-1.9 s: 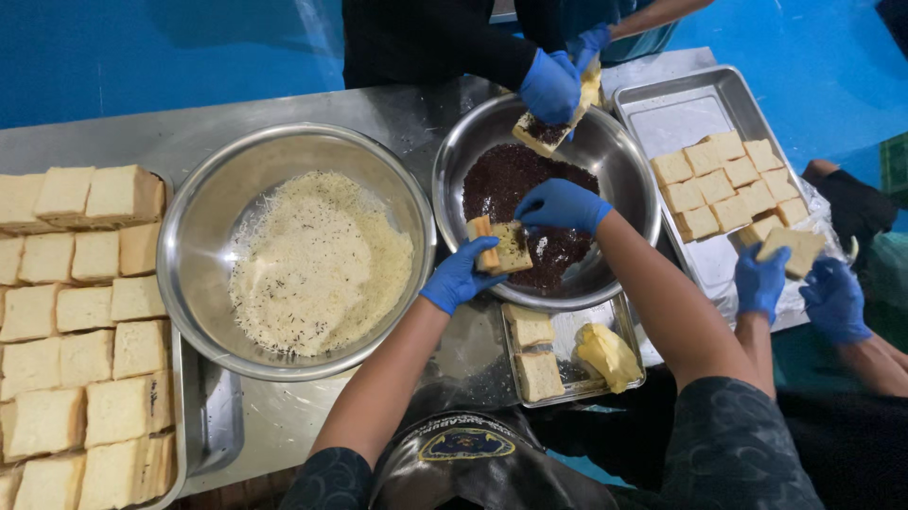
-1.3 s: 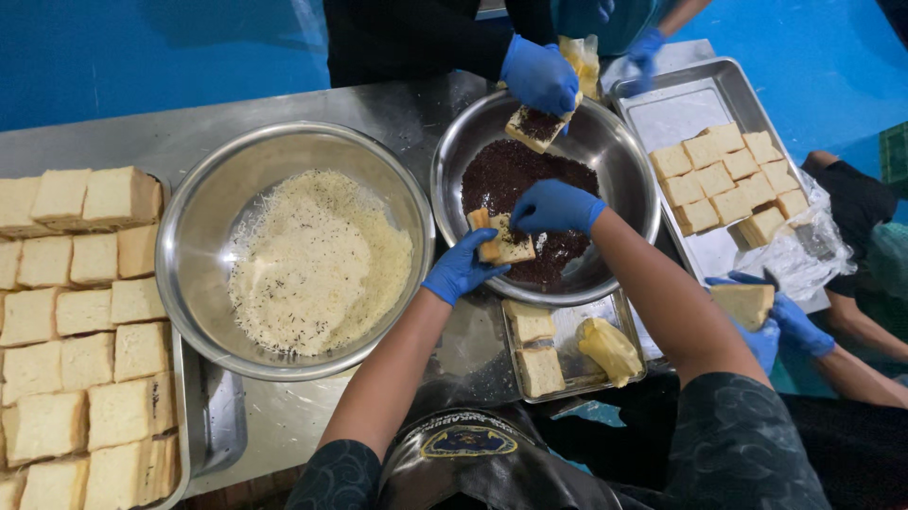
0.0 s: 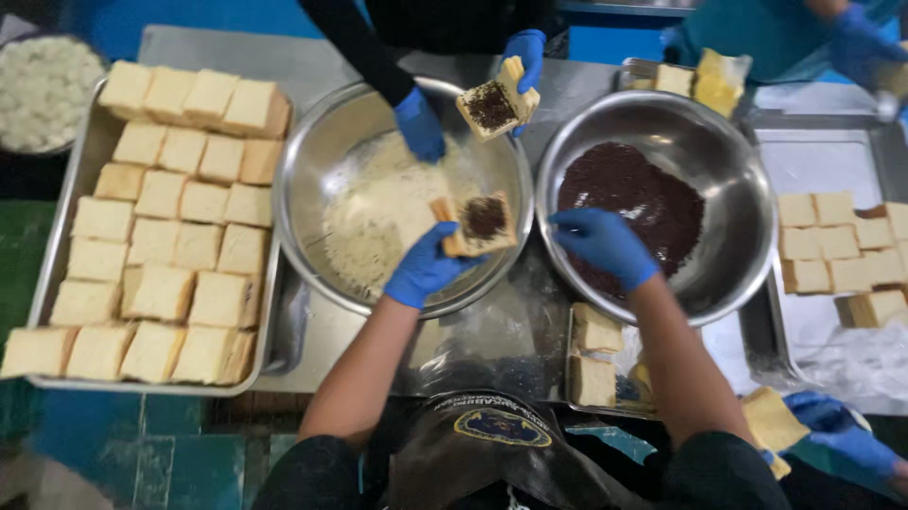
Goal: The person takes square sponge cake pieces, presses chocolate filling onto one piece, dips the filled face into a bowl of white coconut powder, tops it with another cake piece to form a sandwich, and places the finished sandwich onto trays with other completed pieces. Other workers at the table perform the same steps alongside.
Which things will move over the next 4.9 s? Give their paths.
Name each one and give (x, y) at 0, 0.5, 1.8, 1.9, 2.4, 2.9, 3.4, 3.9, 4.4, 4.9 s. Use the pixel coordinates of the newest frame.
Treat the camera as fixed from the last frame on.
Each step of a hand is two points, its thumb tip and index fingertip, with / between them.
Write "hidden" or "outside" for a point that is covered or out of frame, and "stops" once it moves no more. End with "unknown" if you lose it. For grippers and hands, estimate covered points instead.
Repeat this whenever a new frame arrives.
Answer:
sponge cake sandwich with chocolate filling: (478, 225) (374, 226) (412, 234) (411, 234) (406, 237) (404, 231) (352, 201) (110, 220) (112, 272) (128, 285)
left hand: (451, 227)/(471, 217) (353, 234)/(372, 218) (392, 227)/(407, 222) (392, 227)/(408, 222) (390, 226)/(406, 224) (414, 229)/(396, 220) (367, 209)/(344, 185) (89, 212)/(111, 195) (88, 257)/(86, 250) (130, 282)/(111, 263)
right hand: (561, 238)/(558, 222) (415, 271)/(420, 238) (412, 217)/(404, 208) (412, 205)/(399, 200) (419, 228)/(405, 227) (427, 224)/(424, 198) (362, 191)/(367, 183) (140, 193)/(146, 188) (100, 259)/(110, 246) (127, 254)/(124, 231)

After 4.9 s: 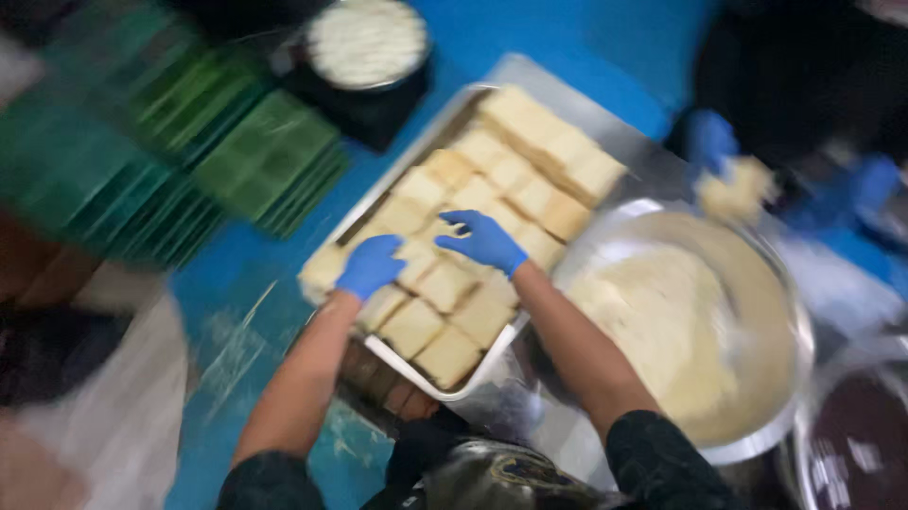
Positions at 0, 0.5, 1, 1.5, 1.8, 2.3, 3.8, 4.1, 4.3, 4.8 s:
sponge cake sandwich with chocolate filling: outside outside outside outside outside outside (846, 482) stops
left hand: (410, 259)/(405, 235) (689, 463)/(700, 435) outside outside outside outside (885, 476)/(870, 460) (880, 470)/(866, 466) (881, 470)/(866, 472) (882, 470)/(870, 473)
right hand: (437, 245)/(439, 221) outside outside outside outside outside outside outside outside/(906, 503) outside/(902, 491)

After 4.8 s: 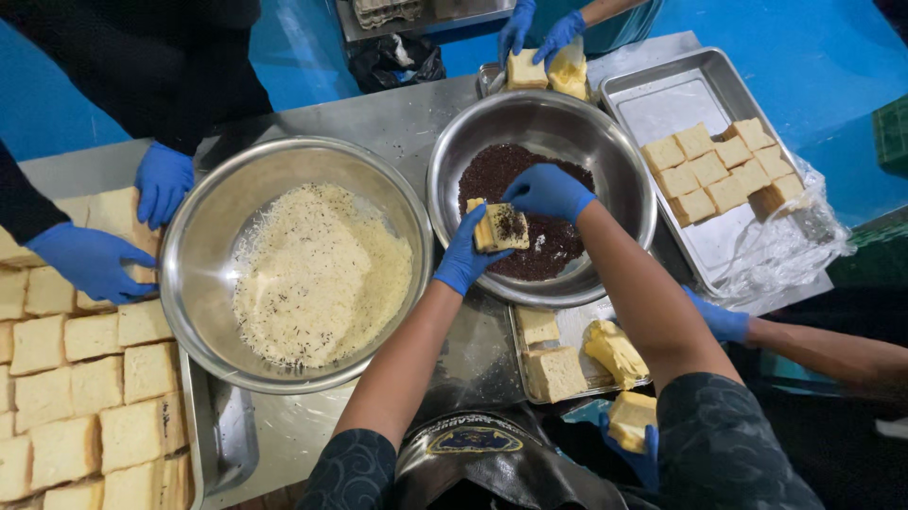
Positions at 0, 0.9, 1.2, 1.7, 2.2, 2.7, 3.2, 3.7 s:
sponge cake sandwich with chocolate filling: (501, 227) (502, 227) (405, 241) (247, 301) (301, 291) (327, 280) (322, 284) (301, 304)
left hand: (479, 206)/(498, 207) (478, 206)/(495, 205) (373, 229)/(396, 218) (223, 302)/(230, 276) (278, 283)/(288, 268) (298, 266)/(320, 256) (294, 269)/(317, 257) (299, 297)/(294, 280)
right hand: (514, 208)/(508, 203) (523, 197)/(515, 186) (479, 225)/(476, 211) (384, 288)/(382, 277) (370, 269)/(364, 254) (333, 266)/(324, 254) (324, 253)/(319, 243) (335, 266)/(326, 275)

